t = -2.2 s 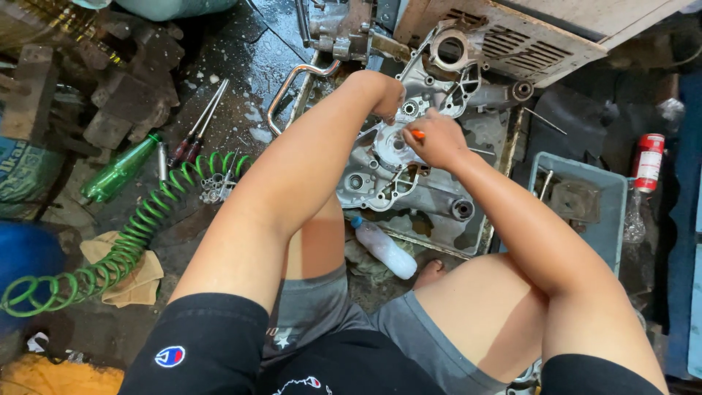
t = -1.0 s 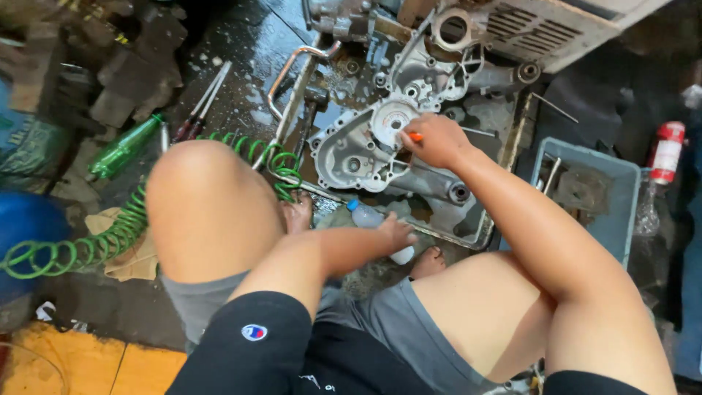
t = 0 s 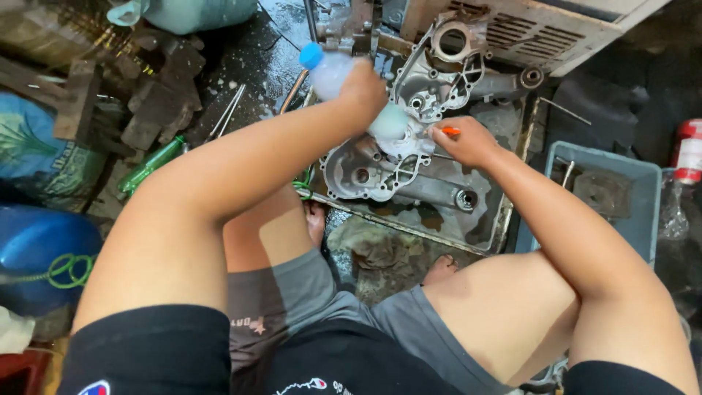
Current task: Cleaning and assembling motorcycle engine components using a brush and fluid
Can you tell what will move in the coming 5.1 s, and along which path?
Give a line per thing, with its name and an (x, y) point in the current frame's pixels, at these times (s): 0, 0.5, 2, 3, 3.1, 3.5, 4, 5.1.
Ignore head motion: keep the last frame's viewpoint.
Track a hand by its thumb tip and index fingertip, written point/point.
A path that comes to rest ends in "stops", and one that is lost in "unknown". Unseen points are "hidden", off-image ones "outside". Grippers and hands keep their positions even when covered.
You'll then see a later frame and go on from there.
orange-handled brush: (448, 131) (452, 118) (459, 78) (470, 103) (462, 109) (461, 114) (488, 123) (489, 135)
white plastic bottle with blue cap: (358, 93) (371, 118) (334, 11) (409, 76) (404, 76) (397, 84) (345, 118) (359, 128)
left hand: (369, 106)/(368, 94) (364, 139)/(358, 132) outside (420, 7)/(422, 2) (418, 11)/outside (414, 17)/(411, 1) (371, 148)/(389, 128) (357, 150)/(359, 130)
right hand: (436, 132)/(436, 133) (437, 121)/(434, 129) (423, 90)/(445, 80) (433, 155)/(462, 108) (414, 147)/(449, 112) (426, 149)/(447, 126) (461, 149)/(479, 128) (467, 163)/(485, 148)

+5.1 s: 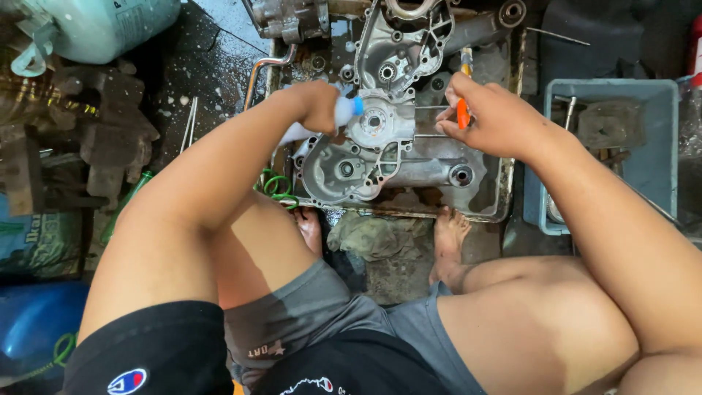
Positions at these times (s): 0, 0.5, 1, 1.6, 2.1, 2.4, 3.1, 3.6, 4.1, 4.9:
orange-handled brush: (464, 92) (463, 97) (464, 101) (463, 104) (459, 107) (453, 113) (376, 102) (371, 102) (370, 102) (402, 100)
white plastic bottle with blue cap: (316, 121) (293, 142) (283, 135) (271, 132) (260, 129) (261, 119) (308, 82) (291, 81) (291, 83) (284, 79)
left hand: (329, 138)/(326, 115) (320, 150)/(313, 130) (301, 149)/(300, 127) (290, 143)/(285, 123) (274, 139)/(269, 122) (275, 128)/(276, 108) (310, 105)/(311, 75) (291, 105)/(290, 82) (288, 105)/(288, 80) (286, 104)/(283, 79)
right hand: (446, 130)/(462, 109) (449, 133)/(459, 113) (449, 134)/(460, 115) (449, 138)/(459, 118) (445, 137)/(457, 122) (430, 116)/(448, 121) (365, 109)/(370, 112) (362, 103)/(375, 108) (365, 108)/(380, 112) (393, 102)/(404, 105)

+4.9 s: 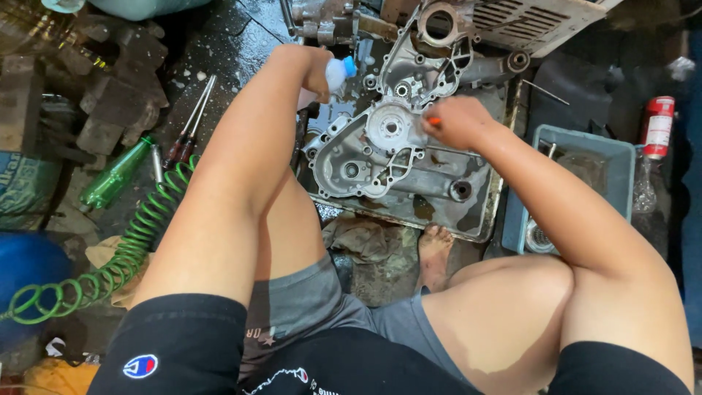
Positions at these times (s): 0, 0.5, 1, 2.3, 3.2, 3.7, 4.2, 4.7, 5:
orange-handled brush: (431, 122) (433, 122) (427, 119) (410, 118) (390, 117) (401, 122) (397, 124) (399, 127) (397, 130)
right hand: (424, 121)/(431, 127) (423, 123)/(427, 126) (416, 125)/(419, 129) (401, 121)/(406, 125) (380, 120)/(386, 127) (394, 120)/(406, 128) (391, 127)/(400, 132) stops

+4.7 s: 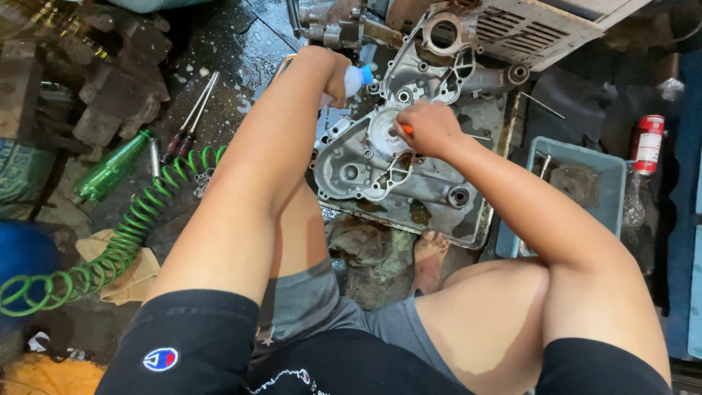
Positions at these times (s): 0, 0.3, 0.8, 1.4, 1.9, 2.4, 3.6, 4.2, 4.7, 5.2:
orange-handled brush: (406, 129) (403, 133) (407, 124) (413, 123) (415, 126) (411, 127) (415, 109) (399, 124) (410, 124) (426, 116)
white plastic bottle with blue cap: (341, 86) (340, 85) (343, 83) (345, 85) (345, 83) (338, 104) (309, 104) (314, 73) (335, 121) (318, 134)
left hand: (331, 108)/(327, 93) (332, 108)/(329, 91) (331, 106)/(329, 91) (331, 106)/(329, 92) (332, 105)/(329, 90) (329, 118)/(334, 108) (337, 120)/(336, 113) (316, 102)/(328, 62) (340, 143)/(352, 106) (351, 149)/(338, 140)
right hand: (396, 128)/(404, 133) (398, 131)/(405, 138) (398, 126)/(406, 135) (406, 122)/(415, 130) (404, 129)/(409, 136) (403, 119)/(411, 126) (403, 106)/(410, 118) (393, 121)/(402, 127) (403, 125)/(406, 131) (420, 115)/(417, 125)

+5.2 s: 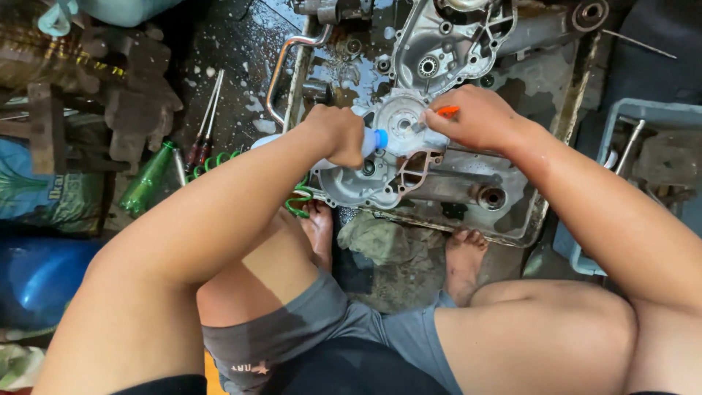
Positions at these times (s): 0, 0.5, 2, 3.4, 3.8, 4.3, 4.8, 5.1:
orange-handled brush: (441, 113) (440, 115) (414, 132) (418, 128) (422, 134) (417, 122) (412, 114) (419, 127)
white plastic bottle with blue cap: (316, 148) (314, 146) (325, 138) (327, 136) (326, 136) (330, 134) (330, 133) (343, 118)
left hand: (355, 161)/(342, 150) (344, 151)/(341, 147) (332, 166)/(343, 128) (328, 165)/(344, 128) (329, 165)/(344, 128) (332, 168)/(349, 128) (332, 168)/(349, 127) (337, 143)/(342, 122)
right hand: (430, 116)/(431, 124) (428, 118)/(437, 128) (400, 130)/(411, 135) (410, 124)/(416, 128) (406, 124)/(415, 128) (401, 126)/(408, 133) (396, 125)/(401, 131) (400, 124)/(409, 124)

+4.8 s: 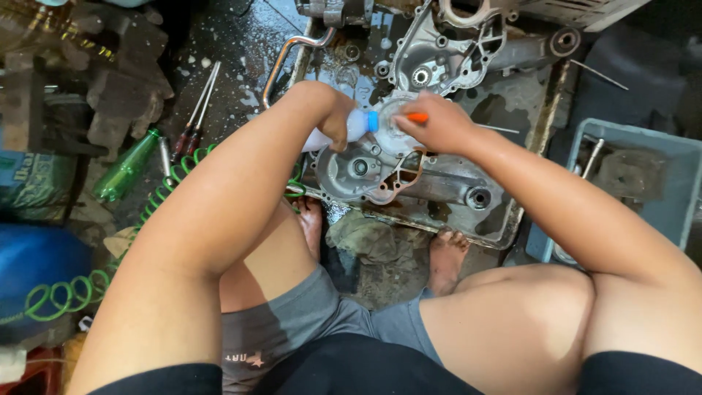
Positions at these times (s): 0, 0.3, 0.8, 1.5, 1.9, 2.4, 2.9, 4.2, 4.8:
orange-handled brush: (414, 116) (419, 128) (436, 130) (459, 116) (459, 131) (473, 131) (426, 123) stops
white plastic bottle with blue cap: (332, 129) (345, 116) (353, 105) (355, 109) (350, 108) stops
left hand: (335, 162)/(349, 126) (339, 139)/(343, 120) (392, 90)/(390, 90) (395, 96)/(393, 96) (377, 121)/(372, 116) (370, 121)/(371, 119) (362, 128)/(359, 132) stops
right hand: (398, 125)/(401, 132) (402, 125)/(409, 126) (418, 120)/(423, 122) (441, 115)/(447, 115) (446, 127)/(459, 133) (454, 129)/(459, 139) (412, 128)/(423, 139) (419, 127)/(432, 127) (417, 133)/(427, 136)

